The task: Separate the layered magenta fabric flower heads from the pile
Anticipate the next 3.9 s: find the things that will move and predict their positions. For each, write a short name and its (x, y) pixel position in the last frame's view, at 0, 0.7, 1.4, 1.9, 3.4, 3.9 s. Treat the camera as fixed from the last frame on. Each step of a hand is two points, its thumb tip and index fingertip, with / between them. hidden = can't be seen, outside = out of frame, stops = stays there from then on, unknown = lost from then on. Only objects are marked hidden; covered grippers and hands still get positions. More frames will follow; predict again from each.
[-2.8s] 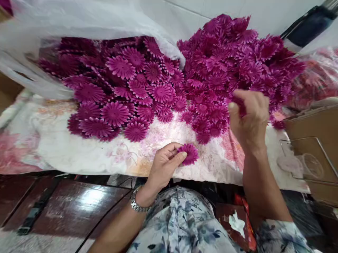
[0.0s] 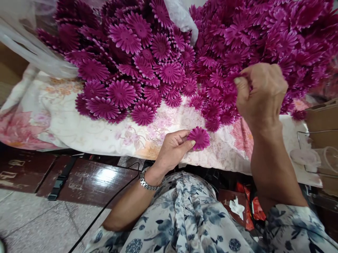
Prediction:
left hand: (200, 143)/(199, 139) (203, 141)/(199, 145) (199, 139)/(198, 144) (202, 144)/(199, 148) (198, 134)/(197, 144) (206, 141)/(202, 144)
right hand: (235, 75)/(236, 76) (201, 126)/(201, 132) (195, 140)/(198, 139) (219, 100)/(215, 110) (201, 139)/(208, 132) (203, 134)/(202, 134)

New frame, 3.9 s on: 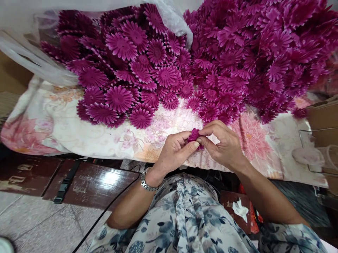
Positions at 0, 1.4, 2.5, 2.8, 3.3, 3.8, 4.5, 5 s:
stack of magenta fabric flower heads: (195, 138) (194, 139) (195, 138) (194, 139) (197, 142) (204, 145) (203, 146) (194, 149)
single magenta fabric flower head: hidden hidden hidden hidden (208, 126) (212, 116) (211, 134) (232, 114)
left hand: (202, 143)/(200, 146) (191, 139)/(194, 145) (191, 139)/(185, 151) (192, 137)/(189, 147) (194, 139)/(194, 145) (197, 147)/(199, 148) (196, 152)/(206, 150) (187, 155)/(196, 155)
right hand: (200, 136)/(199, 136) (239, 78)/(238, 78) (202, 131)/(203, 135) (191, 149)/(193, 135) (205, 128)/(208, 134) (218, 115)/(218, 121) (203, 141)/(211, 141) (238, 112)/(234, 123)

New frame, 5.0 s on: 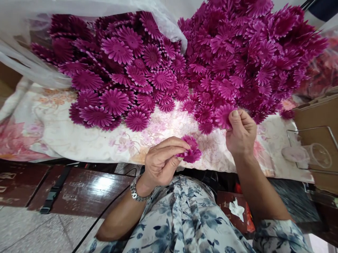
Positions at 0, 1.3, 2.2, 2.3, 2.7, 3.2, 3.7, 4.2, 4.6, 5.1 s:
stack of magenta fabric flower heads: (190, 150) (189, 137) (193, 140) (191, 141) (192, 138) (192, 142) (189, 142) stops
left hand: (183, 156)/(192, 156) (190, 137)/(187, 134) (194, 140)/(193, 135) (192, 140)/(189, 135) (194, 137)/(192, 135) (194, 141)/(190, 136) (194, 139)/(192, 136) (191, 140)/(189, 135) (191, 140)/(192, 137) (189, 139)/(187, 139)
right hand: (230, 115)/(227, 124) (192, 140)/(192, 136) (199, 137)/(198, 141) (212, 126)/(211, 131) (204, 127)/(205, 122) (216, 113)/(213, 117) (188, 141)/(193, 144) (220, 95)/(219, 98) (188, 140)/(193, 143) (193, 134)/(193, 141)

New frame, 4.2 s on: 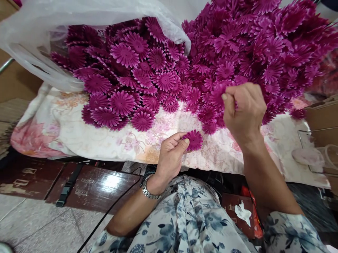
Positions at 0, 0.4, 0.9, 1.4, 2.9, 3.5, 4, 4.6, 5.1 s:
right hand: (224, 95)/(222, 98) (191, 140)/(196, 143) (196, 134)/(196, 141) (222, 94)/(224, 84) (192, 137)/(195, 142) (197, 119)/(199, 110) (196, 129)/(198, 135) (200, 111)/(201, 106) (193, 133)/(195, 139)

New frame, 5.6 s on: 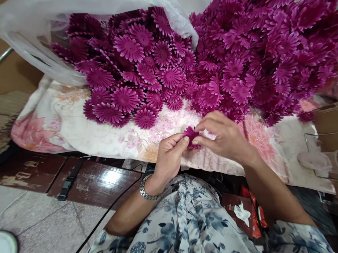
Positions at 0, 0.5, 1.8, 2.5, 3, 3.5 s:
stack of magenta fabric flower heads: (192, 137) (195, 140) (193, 143) (194, 138) (198, 137) (201, 137)
left hand: (195, 138)/(194, 141) (196, 139)/(197, 141) (191, 141)/(190, 151) (194, 139)/(190, 139) unknown
right hand: (197, 127)/(200, 122) (201, 122)/(202, 129) (211, 116)/(210, 124) (308, 141)/(315, 132) (313, 159)/(320, 156) outside

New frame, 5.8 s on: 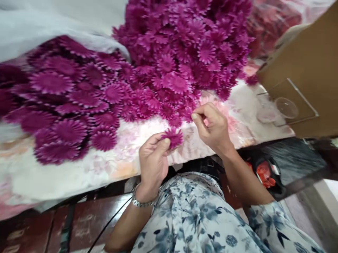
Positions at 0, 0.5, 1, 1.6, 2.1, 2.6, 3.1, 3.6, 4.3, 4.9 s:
stack of magenta fabric flower heads: (173, 138) (165, 139) (154, 138) (160, 141) (157, 143) (164, 147) (165, 147) (167, 147) (169, 145) (157, 144)
left hand: (174, 138)/(167, 135) (166, 139)/(162, 134) (156, 138)/(153, 135) (160, 142)/(158, 140) (155, 141)/(153, 142) (163, 145)/(162, 143) (162, 144)/(161, 148) (164, 143)/(163, 148) (163, 146)/(160, 140) (156, 141)/(153, 144)
right hand: (196, 113)/(195, 120) (187, 119)/(182, 116) (157, 115)/(157, 112) (163, 137)/(165, 140) (162, 151)/(158, 137) (167, 145)/(165, 146) (168, 145)/(168, 145) (167, 146)/(169, 146) (165, 148)/(177, 148) (183, 127)/(187, 132)

